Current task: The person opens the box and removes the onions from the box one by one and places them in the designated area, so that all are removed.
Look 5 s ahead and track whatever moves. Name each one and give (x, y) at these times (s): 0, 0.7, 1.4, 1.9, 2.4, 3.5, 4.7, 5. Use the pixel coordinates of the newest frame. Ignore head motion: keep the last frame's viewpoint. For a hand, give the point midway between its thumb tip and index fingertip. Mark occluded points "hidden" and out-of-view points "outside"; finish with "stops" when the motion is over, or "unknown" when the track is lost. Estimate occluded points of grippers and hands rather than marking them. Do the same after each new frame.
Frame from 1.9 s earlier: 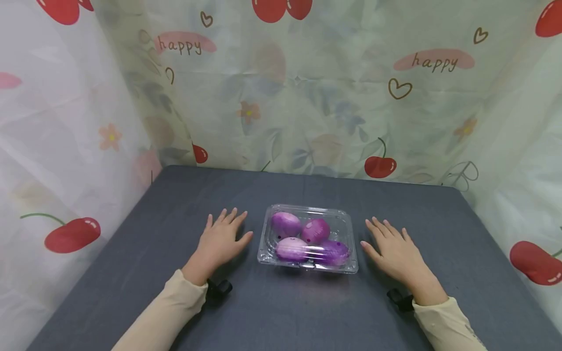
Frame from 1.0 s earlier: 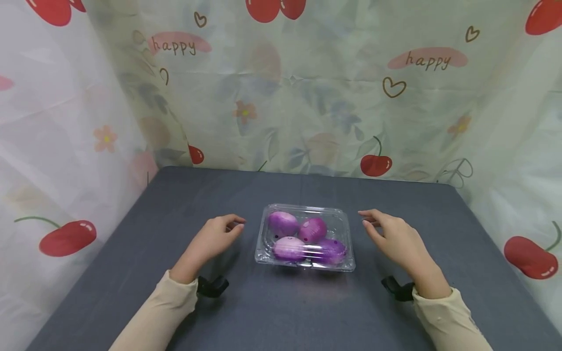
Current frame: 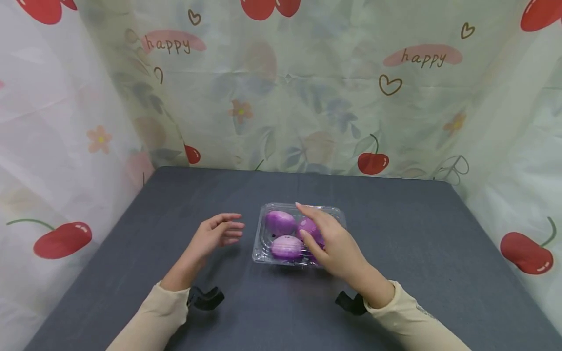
left hand: (239, 217) (251, 240) (255, 251) stops
right hand: (298, 219) (263, 239) (255, 253) stops

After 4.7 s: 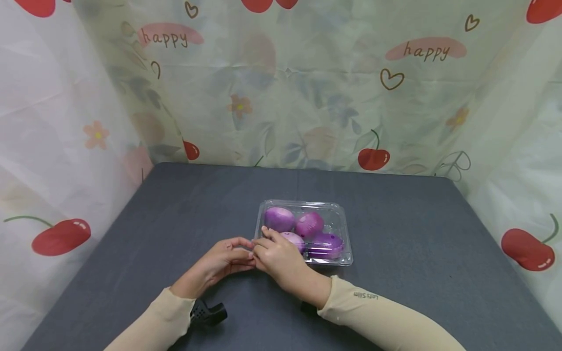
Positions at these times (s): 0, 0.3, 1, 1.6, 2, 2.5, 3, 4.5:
right hand: (255, 251) (256, 250) (255, 246) (255, 248) (255, 247) (255, 244) (259, 227) (333, 164)

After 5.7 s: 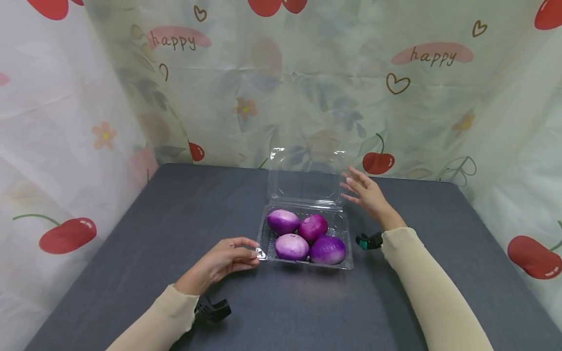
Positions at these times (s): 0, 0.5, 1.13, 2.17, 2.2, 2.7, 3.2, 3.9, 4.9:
right hand: (345, 173) (345, 185) (343, 189) (356, 191) (355, 194) (343, 224) (332, 230) (321, 241) (321, 243)

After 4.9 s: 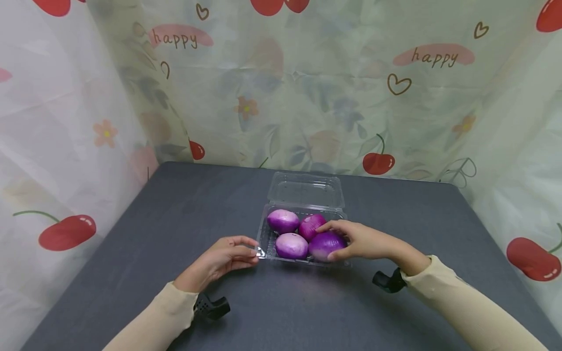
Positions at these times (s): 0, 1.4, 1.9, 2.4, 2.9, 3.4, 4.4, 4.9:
dark purple onion: (328, 247) (371, 207) (378, 207) (380, 209) (381, 209) (380, 209) (375, 211) (376, 212)
right hand: (320, 242) (365, 204) (373, 204) (375, 205) (375, 204) (373, 205) (368, 207) (369, 208)

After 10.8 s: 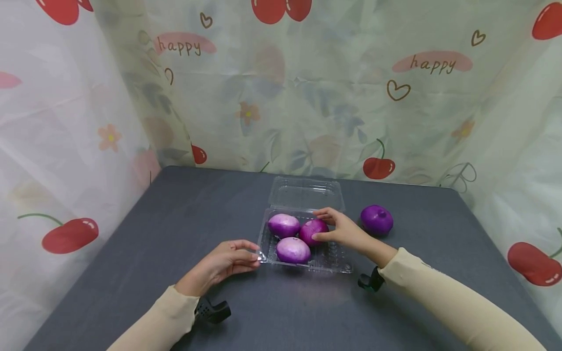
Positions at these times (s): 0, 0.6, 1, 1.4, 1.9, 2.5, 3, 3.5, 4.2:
magenta onion: (313, 232) (314, 236) (315, 236) (322, 224) (334, 210) (355, 201) (380, 198) (403, 203) (413, 209)
right hand: (312, 223) (308, 233) (308, 232) (315, 221) (327, 208) (346, 197) (373, 194) (398, 197) (410, 203)

